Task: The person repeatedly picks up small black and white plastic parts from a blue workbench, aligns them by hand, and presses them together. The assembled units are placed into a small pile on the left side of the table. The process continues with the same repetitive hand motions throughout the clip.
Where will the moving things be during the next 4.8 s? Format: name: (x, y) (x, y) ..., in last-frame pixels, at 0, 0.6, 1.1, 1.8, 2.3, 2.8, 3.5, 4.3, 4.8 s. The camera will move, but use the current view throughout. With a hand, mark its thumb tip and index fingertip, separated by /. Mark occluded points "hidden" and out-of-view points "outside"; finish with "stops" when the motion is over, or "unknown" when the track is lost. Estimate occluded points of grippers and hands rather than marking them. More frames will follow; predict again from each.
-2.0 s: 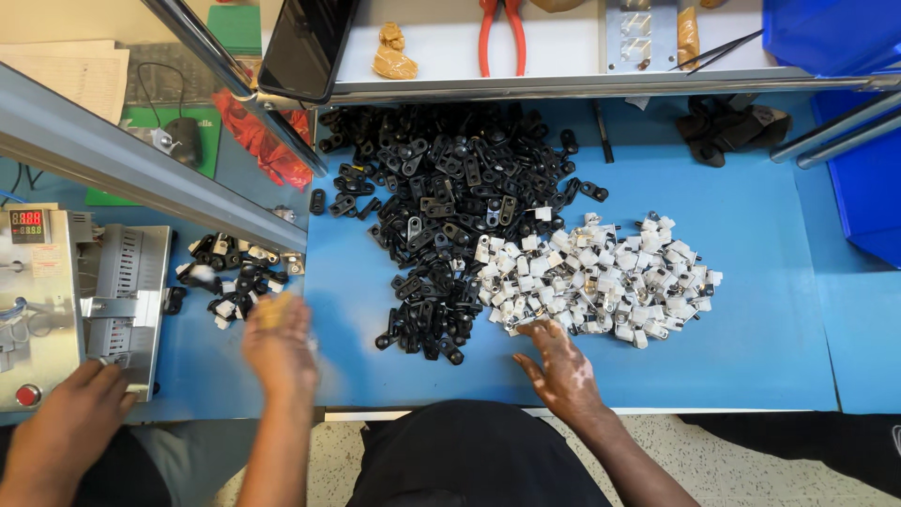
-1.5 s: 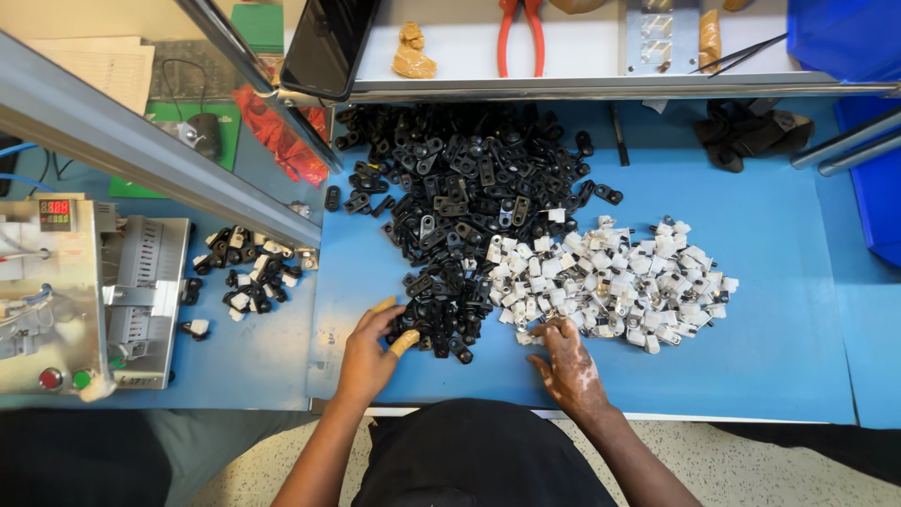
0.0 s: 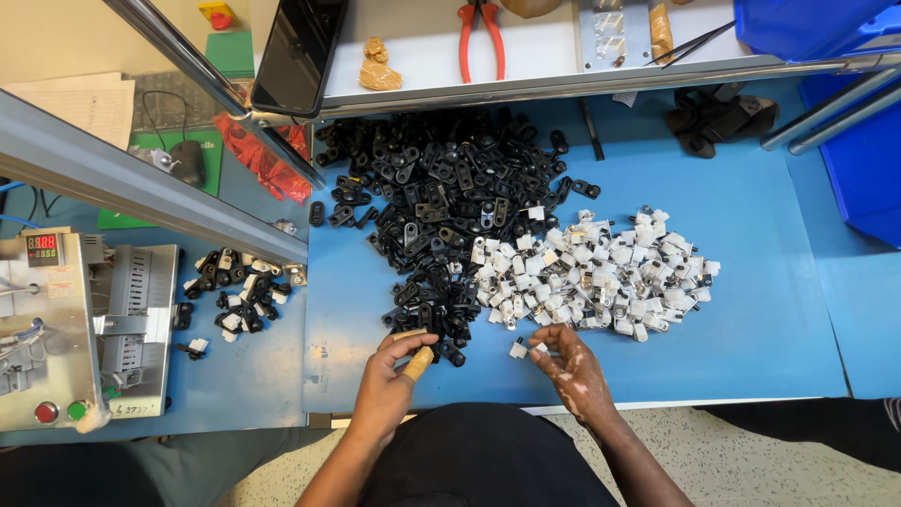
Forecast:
black plastic housing: (425, 342) (437, 357) (449, 354) (474, 346) (490, 342) (502, 346) (500, 347) (502, 338) (495, 341)
white plastic connector: (539, 348) (526, 358) (514, 353) (500, 351) (504, 340) (508, 348) (515, 359) (521, 349) (501, 357)
left hand: (429, 354)/(437, 337) (432, 358)/(440, 334) (436, 366)/(448, 336) (465, 331)/(476, 349) (484, 361)/(486, 333) (490, 355)/(490, 330) (476, 353)/(481, 328) (482, 351)/(476, 318) (483, 340)/(482, 318)
right hand: (532, 351)/(535, 343) (519, 363)/(523, 346) (510, 360)/(509, 349) (502, 360)/(501, 346) (500, 349)/(501, 337) (504, 369)/(520, 343) (500, 378)/(503, 349) (492, 355)/(504, 344) (492, 382)/(512, 350)

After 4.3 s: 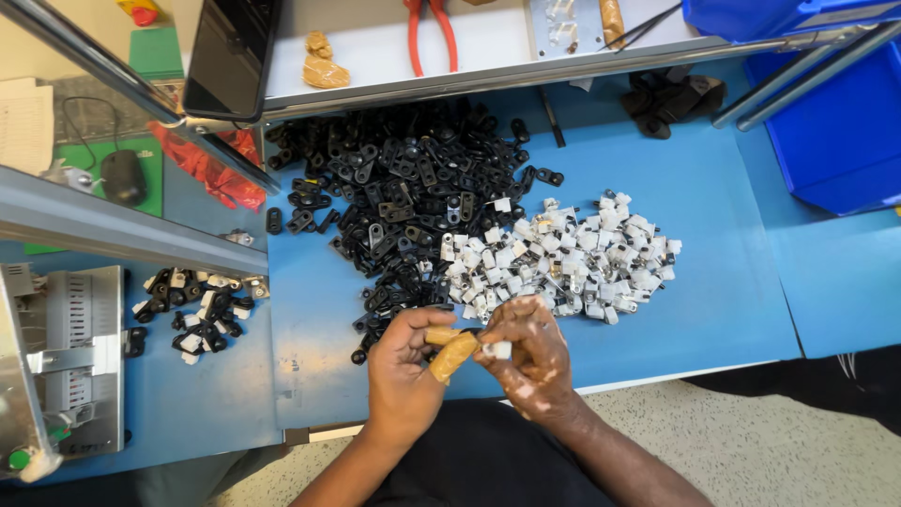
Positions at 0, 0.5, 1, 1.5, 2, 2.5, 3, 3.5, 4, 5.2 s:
black plastic housing: (477, 342) (470, 348) (481, 356) (460, 333) (278, 349) (258, 344) stops
white plastic connector: (497, 351) (478, 363) (472, 383) (458, 351) (338, 351) (250, 352) stops
black plastic housing: hidden hidden hidden hidden hidden (390, 350) (433, 358) (440, 369) (440, 372) (461, 340)
white plastic connector: hidden hidden hidden (492, 345) (498, 343) (492, 335) (455, 344) (451, 356) (447, 356) (472, 341)
left hand: (459, 350)/(451, 317) (460, 340)/(457, 318) (475, 363)/(469, 329) (453, 338)/(456, 324) (306, 343)/(289, 324) (382, 348)/(384, 334) (421, 338)/(435, 349) (434, 347)/(447, 355) (421, 352)/(439, 344) (445, 357)/(435, 322)
right hand: (470, 353)/(480, 341) (471, 382)/(489, 348) (458, 404)/(491, 362) (454, 375)/(477, 324) (495, 352)/(492, 338) (485, 345)/(479, 332) (459, 355)/(457, 337) (467, 360)/(448, 348) (460, 358)/(448, 344) (463, 362)/(474, 329)

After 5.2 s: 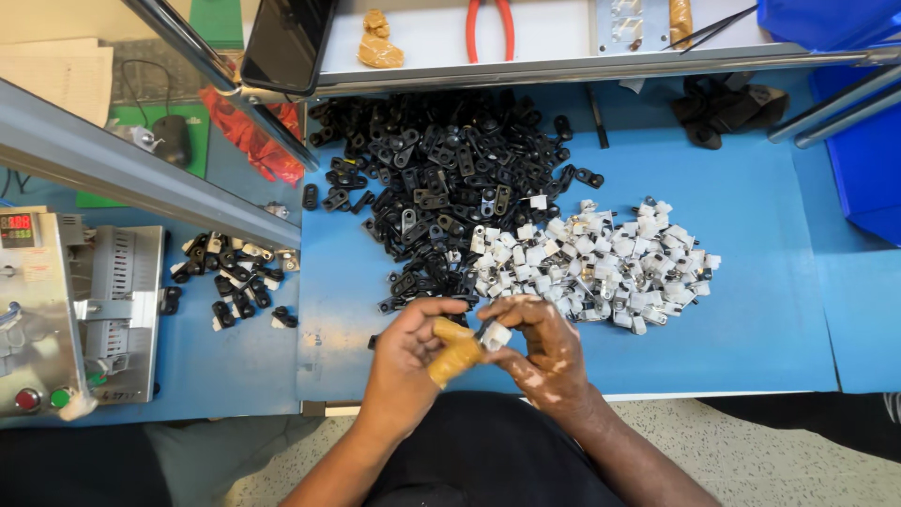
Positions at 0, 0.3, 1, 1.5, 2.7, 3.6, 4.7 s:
black plastic housing: (484, 334) (481, 345) (472, 318) (484, 347) (431, 337) hidden hidden
white plastic connector: (496, 337) (504, 351) (493, 332) (481, 365) (429, 346) hidden hidden
black plastic housing: hidden hidden hidden hidden hidden (379, 349) (462, 345)
left hand: (467, 349)/(460, 314) (465, 352)/(460, 319) (456, 346)/(449, 308) (471, 344)/(469, 325) (415, 354)/(414, 333) (386, 355)/(376, 343) (451, 331)/(465, 332)
right hand: (485, 356)/(499, 324) (481, 370)/(493, 341) (482, 347)/(486, 323) (460, 387)/(499, 354) (464, 387)/(471, 352) (514, 288)/(522, 281) (484, 342)/(484, 322)

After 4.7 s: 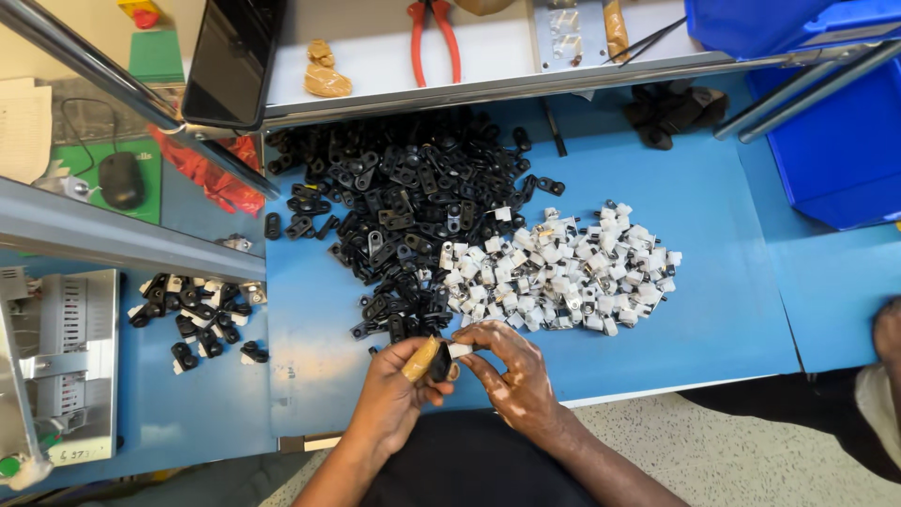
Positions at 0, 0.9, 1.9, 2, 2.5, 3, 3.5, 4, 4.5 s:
black plastic housing: (441, 362) (448, 352) (475, 403) (481, 417) (486, 420) (481, 409) (485, 423) (533, 411) (498, 373)
white plastic connector: (460, 349) (456, 346) (490, 396) (502, 415) (506, 428) (514, 416) (493, 450) (525, 443) (497, 395)
left hand: (428, 349)/(443, 348) (436, 350)/(435, 317) (462, 386)/(459, 355) (458, 399)/(462, 367) (465, 407)/(453, 377) (459, 403)/(450, 387) (452, 399)/(462, 374) (507, 393)/(512, 359) (480, 370)/(481, 348)
right hand: (462, 358)/(459, 338) (460, 361)/(458, 333) (478, 406)/(494, 381) (488, 423)/(502, 393) (482, 416)/(484, 413) (486, 406)/(493, 388) (473, 445)/(491, 411) (497, 426)/(537, 396) (478, 402)/(503, 362)

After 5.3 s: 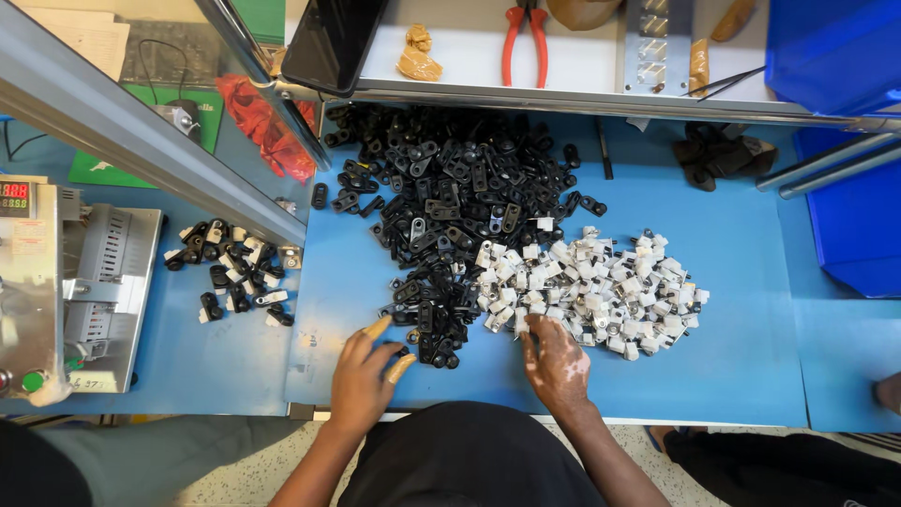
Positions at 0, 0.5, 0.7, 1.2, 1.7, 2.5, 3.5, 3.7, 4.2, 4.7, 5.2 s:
black plastic housing: (398, 351) (438, 358) (457, 358) (491, 361) (510, 365) (532, 364) (541, 369) (544, 373) (550, 395) (578, 420) (361, 331)
white plastic connector: (522, 325) (530, 349) (527, 354) (518, 350) (533, 368) (537, 374) (564, 373) (558, 382) (552, 410) (572, 433) (367, 342)
left hand: (406, 363)/(397, 344) (425, 347)/(441, 338) (446, 351)/(456, 336) (466, 350)/(482, 336) (483, 351)/(494, 355) (490, 368)/(492, 339) (487, 361)/(494, 338) (506, 358)/(499, 332) (501, 364)/(505, 342) (515, 380)/(521, 360) (338, 331)/(339, 318)
right hand: (522, 332)/(529, 318) (532, 358)/(527, 344) (518, 368)/(521, 342) (506, 358)/(505, 339) (513, 367)/(508, 351) (505, 386)/(524, 358) (521, 377)/(530, 357) (512, 374)/(522, 359) (508, 403)/(527, 377) (515, 430)/(551, 397) (503, 377)/(512, 353)

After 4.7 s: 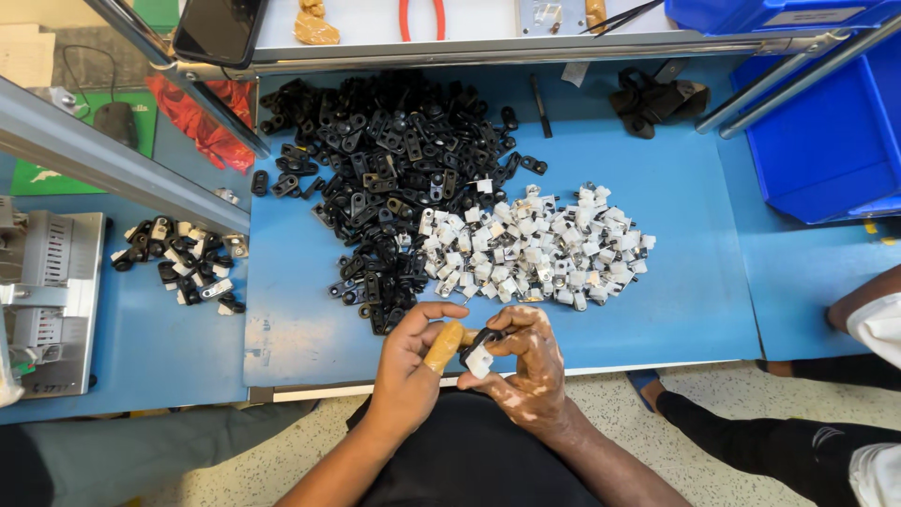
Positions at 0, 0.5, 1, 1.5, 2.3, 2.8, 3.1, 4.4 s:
black plastic housing: (477, 346) (305, 306) (240, 279) stops
white plastic connector: (479, 362) (311, 315) (230, 274) stops
black plastic housing: hidden hidden (367, 293) (389, 312) (418, 320) (434, 323) (425, 296) (427, 299)
white plastic connector: hidden hidden (450, 289) (465, 311) (439, 308) (442, 305) (434, 304) (446, 312)
left hand: (454, 334)/(461, 315) (297, 315)/(296, 302) (380, 293)/(366, 280) (387, 323)/(381, 309) (411, 303)/(423, 314) (426, 321)/(425, 300) (416, 319)/(416, 283) (421, 321)/(414, 291)
right hand: (460, 383)/(491, 346) (463, 342)/(472, 318) (453, 299)/(463, 281) (465, 325)/(469, 299) (445, 316)/(439, 294) (444, 314)/(442, 296) (431, 321)/(437, 293) (430, 335)/(434, 310)

